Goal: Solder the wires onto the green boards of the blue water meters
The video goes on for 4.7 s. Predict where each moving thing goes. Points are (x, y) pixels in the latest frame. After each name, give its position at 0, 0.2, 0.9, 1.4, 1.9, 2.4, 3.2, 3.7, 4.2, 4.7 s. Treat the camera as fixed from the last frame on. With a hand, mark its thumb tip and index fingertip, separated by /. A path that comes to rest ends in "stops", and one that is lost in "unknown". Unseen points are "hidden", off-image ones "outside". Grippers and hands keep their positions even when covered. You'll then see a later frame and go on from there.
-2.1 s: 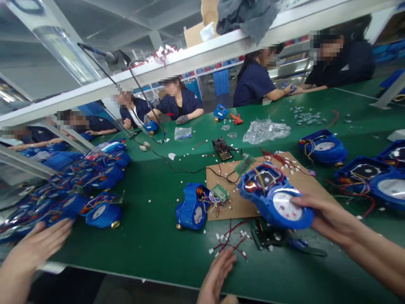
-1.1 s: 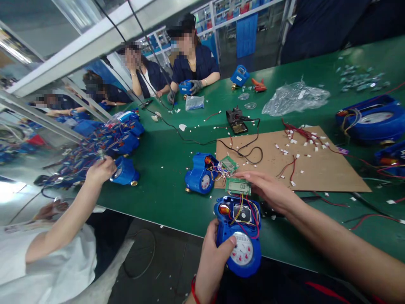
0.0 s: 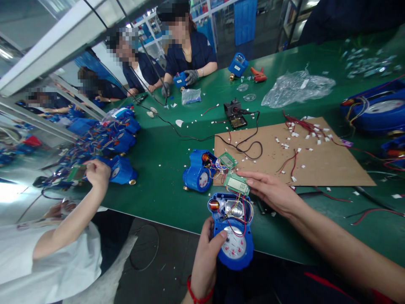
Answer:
blue water meter with green board: (232, 230) (232, 230) (232, 229) (231, 230) (231, 230) (231, 230) (231, 230) (230, 230) (220, 236) (159, 195)
left hand: (224, 228)/(220, 215) (224, 228)/(219, 215) (223, 228)/(219, 215) (223, 229)/(217, 215) (223, 229)/(217, 214) (223, 229)/(217, 214) (223, 229)/(217, 215) (223, 229)/(217, 214) (208, 238)/(206, 223) (151, 198)/(153, 193)
right hand: (247, 181)/(238, 175) (247, 181)/(238, 175) (247, 181)/(238, 175) (246, 182)/(238, 176) (246, 182)/(238, 176) (248, 182)/(239, 176) (248, 182)/(238, 176) (247, 182)/(238, 175) (243, 188)/(234, 180) (240, 192)/(231, 189)

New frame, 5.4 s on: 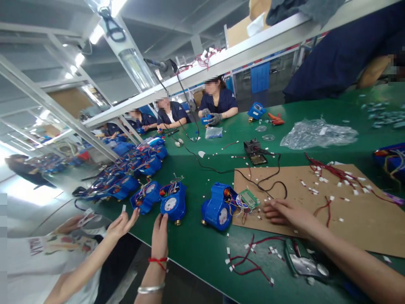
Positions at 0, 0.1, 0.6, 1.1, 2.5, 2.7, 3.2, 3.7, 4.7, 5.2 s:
left hand: (166, 215)/(164, 212) (171, 224)/(163, 218) (199, 243)/(189, 233) (200, 242)/(195, 234) (199, 243)/(199, 236) stops
right hand: (268, 203)/(264, 205) (263, 198)/(262, 204) (256, 199)/(257, 206) stops

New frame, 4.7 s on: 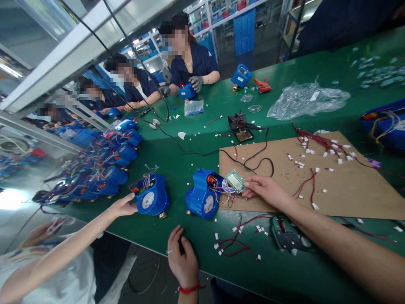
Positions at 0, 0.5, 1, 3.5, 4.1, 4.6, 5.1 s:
blue water meter with green board: (204, 194) (205, 194) (204, 193) hidden (147, 201) stops
blue water meter with green board: hidden hidden hidden outside outside (379, 197) (295, 195)
spool of solder wire: hidden hidden hidden (229, 183) (229, 183) (258, 184) (258, 186)
right hand: (244, 184)/(241, 186) (243, 184)/(242, 187) (243, 183)/(242, 187) outside unknown

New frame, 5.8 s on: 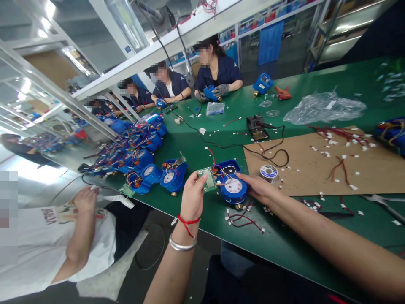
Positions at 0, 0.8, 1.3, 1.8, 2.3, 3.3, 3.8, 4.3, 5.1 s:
blue water meter with green board: (230, 182) (241, 182) (240, 175) (239, 166) (236, 167) (235, 165) stops
left hand: (207, 174)/(209, 171) (221, 157)/(224, 158) (242, 174)/(221, 163) (240, 165)/(238, 153) (260, 174)/(263, 173) (257, 174)/(257, 165) (256, 174)/(257, 166) (254, 175)/(254, 166) (251, 174)/(254, 174)
right hand: (236, 175)/(233, 178) (237, 168)/(235, 164) (260, 151)/(260, 155) (268, 164)/(267, 171) (268, 166)/(267, 170) (270, 164)/(267, 158) (265, 168)/(261, 159) (264, 170)/(258, 161) (263, 170)/(258, 161)

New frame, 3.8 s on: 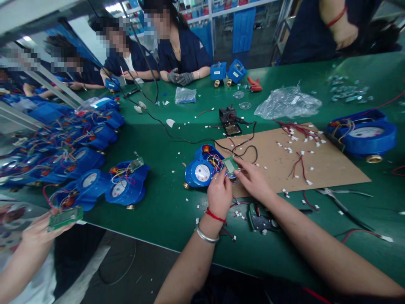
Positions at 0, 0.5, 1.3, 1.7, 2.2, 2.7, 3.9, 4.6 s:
left hand: (228, 178)/(228, 168) (225, 179)/(225, 169) (222, 179)/(226, 177) (225, 177)/(226, 174) (218, 181)/(225, 172) stops
right hand: (237, 172)/(232, 160) (236, 173)/(229, 162) (235, 174)/(229, 163) (234, 174)/(229, 163) (235, 170)/(230, 160) (228, 124)/(232, 118) (247, 123)/(245, 125) (257, 124)/(254, 128)

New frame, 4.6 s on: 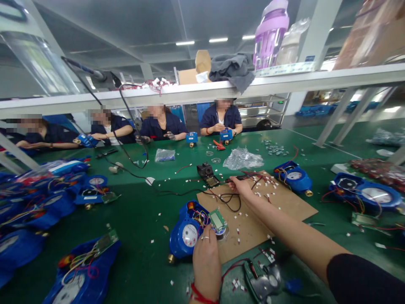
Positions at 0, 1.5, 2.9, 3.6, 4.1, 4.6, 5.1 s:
black soldering iron: (243, 177) (266, 219) (275, 230) (270, 244) (270, 247) (268, 249) (266, 250)
right hand: (230, 177)/(228, 179) (254, 218)/(254, 215) (262, 227)/(261, 221) (254, 243)/(249, 230) (253, 244)/(253, 238) (251, 247)/(251, 240) (250, 248)/(250, 241)

